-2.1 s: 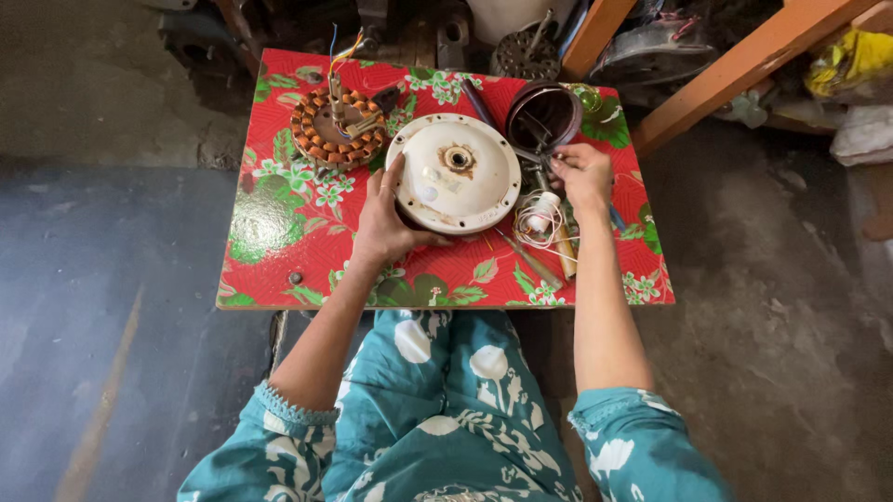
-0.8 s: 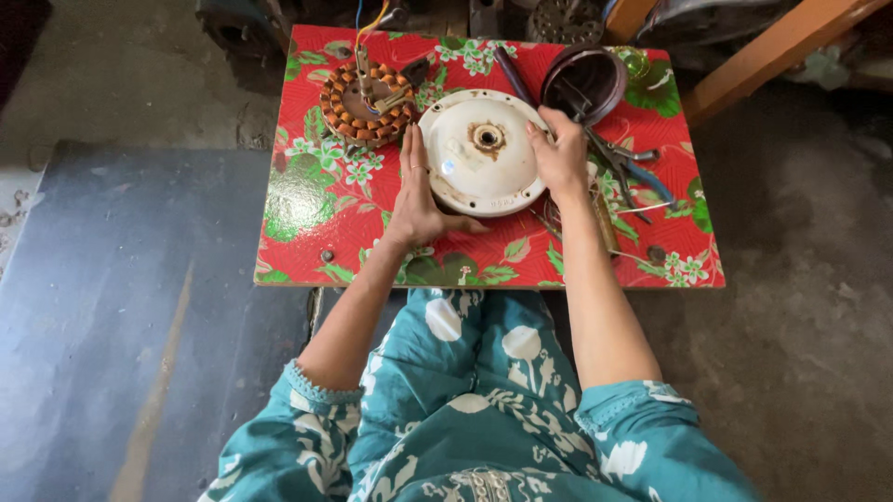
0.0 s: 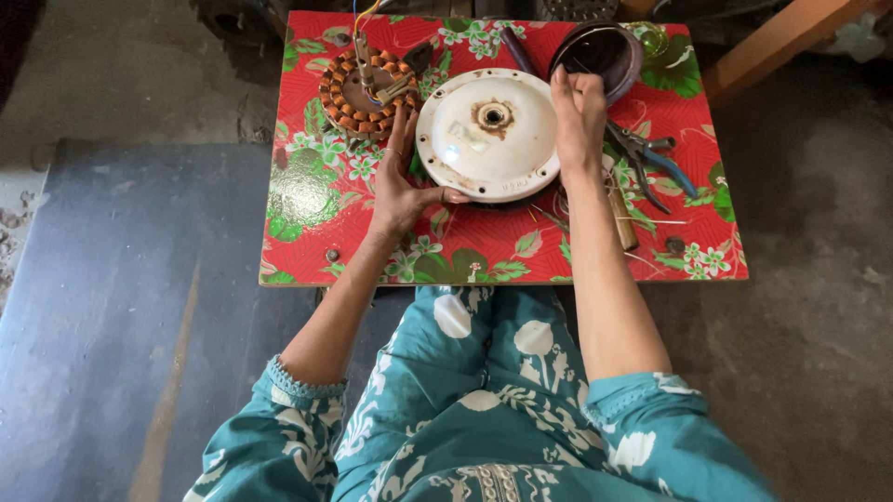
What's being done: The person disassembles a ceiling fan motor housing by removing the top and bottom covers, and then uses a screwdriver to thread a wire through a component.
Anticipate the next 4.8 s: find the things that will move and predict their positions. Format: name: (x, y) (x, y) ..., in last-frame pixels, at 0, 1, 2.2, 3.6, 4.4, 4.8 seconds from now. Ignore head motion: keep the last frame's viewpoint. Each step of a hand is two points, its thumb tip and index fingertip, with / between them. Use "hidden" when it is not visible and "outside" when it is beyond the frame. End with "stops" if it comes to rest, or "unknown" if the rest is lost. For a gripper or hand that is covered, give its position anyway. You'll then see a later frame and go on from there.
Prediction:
left hand: (464, 200)/(400, 107) (474, 208)/(407, 103) (475, 203)/(412, 111) (470, 204)/(418, 122) (395, 149)/(419, 133) (430, 153)/(411, 141)
right hand: (566, 76)/(562, 86) (570, 82)/(563, 91) (556, 83)/(553, 90) (539, 105)/(539, 92) (466, 93)/(492, 35) (454, 118)/(474, 63)

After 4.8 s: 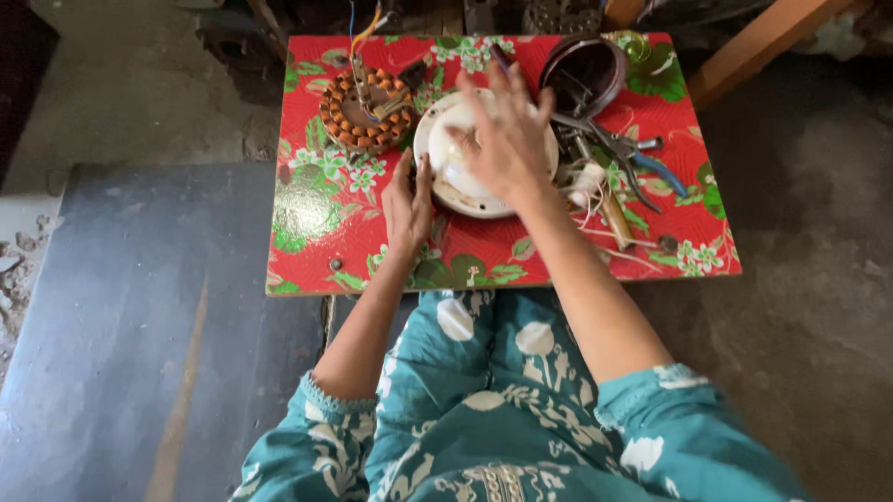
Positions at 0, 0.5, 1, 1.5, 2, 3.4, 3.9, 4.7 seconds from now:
left hand: (424, 163)/(406, 152) (421, 148)/(406, 138) (436, 146)/(403, 132) (437, 143)/(408, 128) stops
right hand: (445, 128)/(463, 75) (543, 124)/(551, 127) (538, 112)/(546, 106) (529, 102)/(540, 115) (548, 96)/(552, 117) (598, 128)/(592, 120) (625, 130)/(616, 118) (531, 155)/(531, 141)

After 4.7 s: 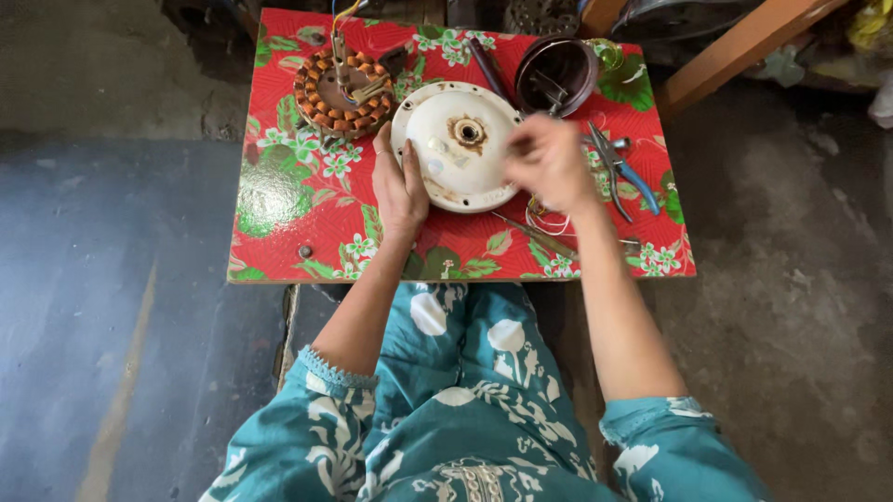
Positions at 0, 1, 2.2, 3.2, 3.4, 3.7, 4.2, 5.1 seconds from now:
right hand: (506, 163)/(507, 150) (467, 200)/(458, 192) (456, 201)/(469, 194) (463, 202)/(463, 197) stops

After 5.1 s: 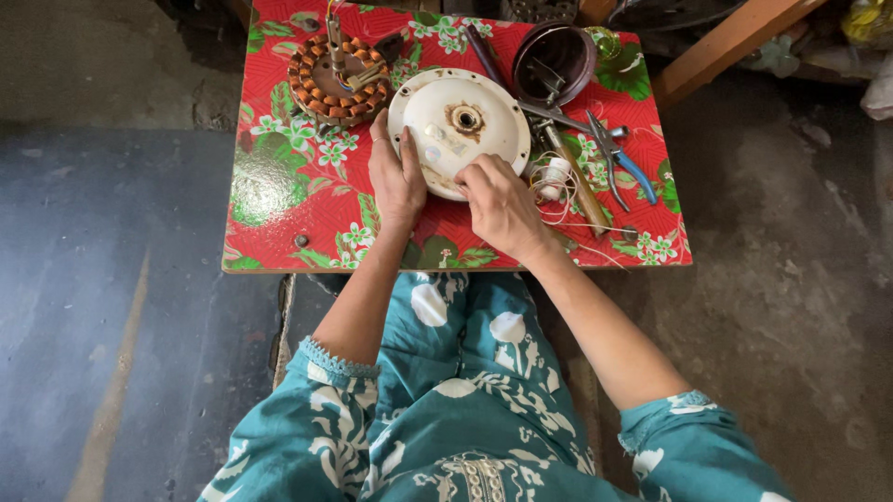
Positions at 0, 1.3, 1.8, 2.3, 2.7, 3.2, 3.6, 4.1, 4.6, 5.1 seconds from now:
right hand: (463, 189)/(464, 182) (462, 173)/(457, 160) (462, 187)/(466, 176) (459, 186)/(462, 177) (467, 179)/(468, 181) (467, 178)/(469, 177) (466, 187)/(469, 174) (460, 183)/(470, 172) (460, 183)/(460, 176) (463, 177)/(468, 165)

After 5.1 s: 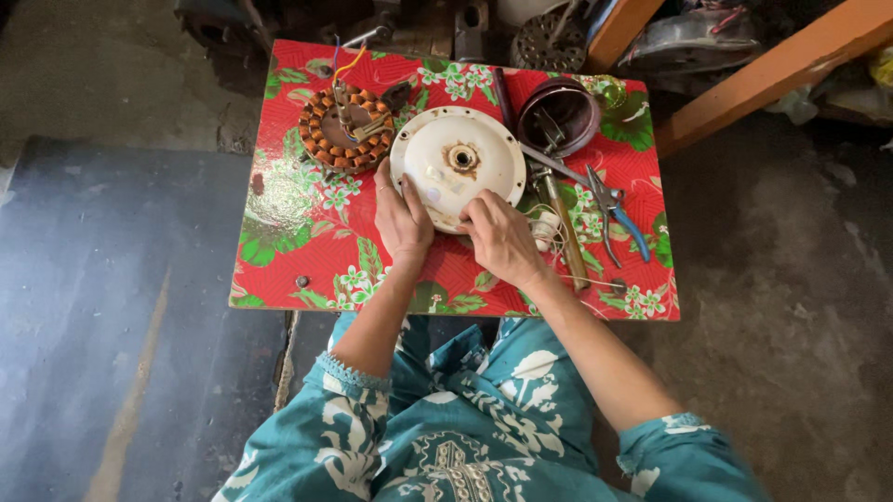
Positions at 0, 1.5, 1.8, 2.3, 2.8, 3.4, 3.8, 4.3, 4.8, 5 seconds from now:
white fan motor cover: (458, 169) (458, 182) (461, 181) (461, 169) (458, 176) (443, 162) (441, 171) (436, 178) (452, 160) (460, 149)
left hand: (403, 176)/(384, 157) (396, 170)/(380, 161) (400, 161)/(384, 153) (396, 132)/(380, 121) (385, 145)/(373, 136) (397, 155)/(380, 138) (387, 148)/(391, 136) (383, 156)/(386, 148) (427, 132)/(423, 128) (432, 124)/(437, 111)
right hand: (465, 224)/(470, 215) (485, 136)/(516, 157) (483, 134)/(525, 145) (487, 130)/(525, 145) (484, 133)/(523, 144) (481, 127)/(510, 149) (555, 115)/(537, 137) (540, 184)/(543, 173) (455, 207)/(477, 156) (482, 180)/(498, 141)

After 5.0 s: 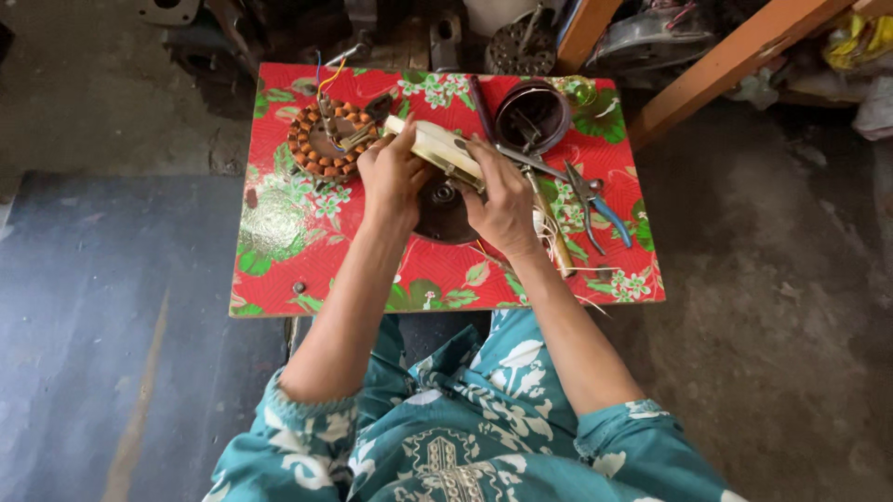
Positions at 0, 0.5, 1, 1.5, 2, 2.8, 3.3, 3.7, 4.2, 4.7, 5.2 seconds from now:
white fan motor cover: (437, 151) (474, 141) (502, 141) (466, 185) (442, 247) (442, 247) (442, 247) hidden hidden hidden hidden
maroon fan motor cover: (445, 197) (444, 199) (438, 216) (457, 283) (484, 214) (467, 196) (457, 188) (452, 197) stops
left hand: (411, 129)/(416, 116) (426, 248)/(443, 220) (416, 267)/(417, 261) (387, 316)/(444, 290) (436, 235)/(443, 212) (345, 162)/(404, 155) (359, 138)/(394, 152) (368, 159)/(378, 143) (356, 170)/(393, 161) (348, 175)/(399, 165) (340, 202)/(374, 180)
right hand: (462, 179)/(473, 140) (499, 141)/(517, 127) (539, 137)/(553, 128) (508, 167)/(512, 156) (535, 149)/(501, 153) (518, 174)/(523, 160) (506, 162)/(509, 151) (496, 177)/(503, 159) (497, 181)/(502, 159) (493, 179)/(501, 159) (491, 169)/(494, 150)

